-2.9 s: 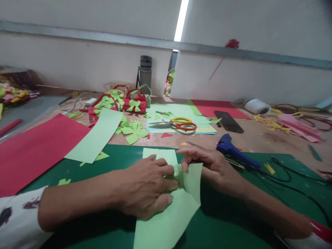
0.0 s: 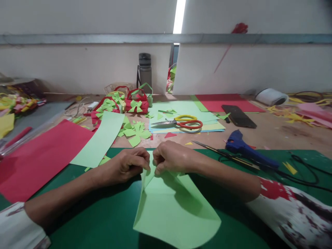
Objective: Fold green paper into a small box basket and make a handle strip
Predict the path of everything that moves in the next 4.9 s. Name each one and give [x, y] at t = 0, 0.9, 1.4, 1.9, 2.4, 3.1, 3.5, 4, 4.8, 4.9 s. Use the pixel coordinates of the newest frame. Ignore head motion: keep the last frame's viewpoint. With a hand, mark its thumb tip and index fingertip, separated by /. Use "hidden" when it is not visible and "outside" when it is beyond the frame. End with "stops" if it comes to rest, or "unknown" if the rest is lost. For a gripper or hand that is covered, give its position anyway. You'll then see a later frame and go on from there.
light green folded paper: [171, 204] [170, 198] [169, 188] [173, 198] [162, 193] [170, 196] [167, 202] [173, 203] [171, 205] [171, 206]
left hand: [146, 167]/[150, 174] [147, 170]/[149, 178] [146, 169]/[148, 176] [144, 170]/[151, 177] [156, 156]/[150, 139] [167, 162]/[169, 153] [172, 165]/[170, 152] [177, 169]/[175, 151] [172, 171]/[175, 154] [172, 171]/[175, 155]
right hand: [158, 174]/[158, 170] [152, 177]/[148, 153] [170, 151]/[166, 142] [176, 155]/[173, 150] [179, 153]/[176, 149] [177, 161]/[176, 155] [175, 168]/[174, 166] [176, 167]/[172, 166] [178, 171]/[175, 171] [178, 172]/[177, 174]

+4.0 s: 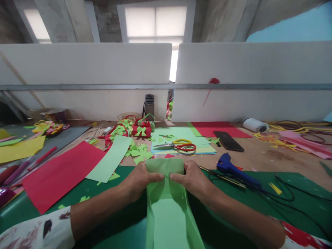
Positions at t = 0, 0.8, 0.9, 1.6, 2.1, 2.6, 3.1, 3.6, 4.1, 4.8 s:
light green folded paper: [168, 207] [167, 210] [167, 210] [171, 216] [175, 220] [169, 228] [165, 229] [163, 231] [158, 234] [162, 233]
left hand: [170, 178]/[170, 166] [168, 180]/[170, 169] [168, 181]/[170, 169] [165, 185]/[168, 182] [166, 193]/[169, 190] [167, 199]/[172, 200] [157, 197]/[169, 197] [148, 193]/[167, 202] [149, 193]/[166, 196] [156, 196]/[164, 196]
right hand: [170, 178]/[168, 178] [172, 181]/[170, 182] [172, 182]/[172, 184] [177, 185]/[178, 185] [196, 194]/[178, 194] [174, 192]/[179, 193] [177, 194]/[177, 192] [172, 194]/[172, 199] [167, 198]/[169, 201] [173, 202]/[176, 201]

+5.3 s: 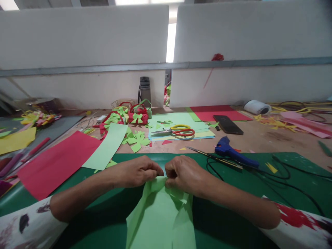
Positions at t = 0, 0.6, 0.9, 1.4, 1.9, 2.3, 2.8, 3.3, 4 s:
light green folded paper: [162, 216] [163, 220] [162, 216] [165, 214] [161, 219] [159, 215] [168, 208] [175, 212] [184, 217]
left hand: [154, 179]/[162, 186] [158, 181]/[162, 188] [153, 177]/[154, 182] [155, 169]/[160, 174] [158, 178]/[159, 186] [158, 172]/[159, 179] [154, 169]/[156, 175] [167, 176]/[161, 180] [170, 179]/[175, 184]
right hand: [172, 184]/[172, 185] [171, 185]/[171, 186] [170, 185]/[171, 185] [173, 184]/[175, 184] [173, 182]/[173, 184] [174, 162]/[175, 168] [174, 196]/[194, 206] [189, 185]/[202, 200] [197, 179]/[198, 186]

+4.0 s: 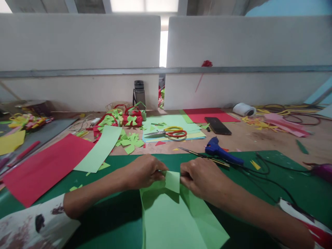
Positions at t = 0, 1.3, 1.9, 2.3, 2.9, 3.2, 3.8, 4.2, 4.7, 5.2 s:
light green folded paper: [174, 213] [182, 211] [180, 209] [173, 215] [167, 216] [166, 215] [166, 211] [174, 208] [167, 203] [166, 201]
left hand: [161, 178]/[166, 182] [161, 176]/[157, 183] [167, 177]/[157, 184] [162, 177]/[156, 185] [156, 175]/[155, 183] [157, 177]/[151, 182] [156, 174]/[152, 178] [160, 171]/[158, 176] [152, 169]/[150, 174] [155, 170]/[154, 175]
right hand: [187, 177]/[188, 183] [184, 175]/[186, 184] [186, 165]/[187, 176] [174, 175]/[178, 179] [173, 174]/[174, 180] [180, 176]/[179, 181] [179, 172]/[179, 179] [175, 169]/[173, 175] [180, 167]/[179, 172] [172, 165]/[173, 169]

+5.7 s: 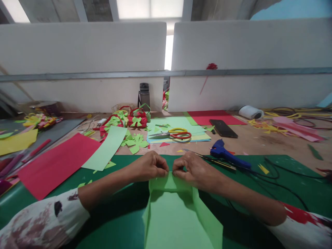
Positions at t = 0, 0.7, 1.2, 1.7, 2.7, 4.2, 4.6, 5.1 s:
light green folded paper: [175, 211] [187, 204] [185, 210] [184, 213] [169, 203] [170, 156] [161, 148] [158, 161]
left hand: [165, 175]/[167, 178] [157, 171]/[159, 174] [166, 170]/[165, 173] [165, 171]/[168, 177] [161, 168]/[161, 172] [176, 149]/[176, 157] [153, 160]/[156, 164] [151, 174]/[156, 180]
right hand: [178, 173]/[182, 181] [182, 168]/[185, 177] [183, 170]/[184, 178] [179, 170]/[180, 178] [183, 165]/[186, 173] [177, 169]/[173, 167] [167, 196]/[171, 200] [171, 172]/[172, 180]

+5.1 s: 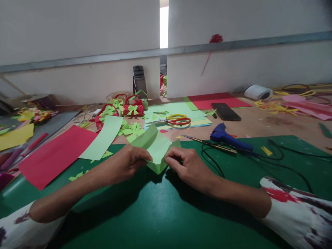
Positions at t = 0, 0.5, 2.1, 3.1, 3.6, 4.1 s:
light green folded paper: [154, 148] [155, 150] [155, 158] [153, 155] [158, 157] [156, 165]
left hand: [147, 161]/[152, 167] [147, 158]/[146, 163] [149, 181]/[152, 191] [151, 176]/[149, 185] [147, 174]/[142, 184] unknown
right hand: [167, 158]/[169, 165] [168, 158]/[157, 145] [171, 183]/[171, 187] [165, 181]/[165, 183] [173, 175]/[173, 179] [178, 179]/[174, 182]

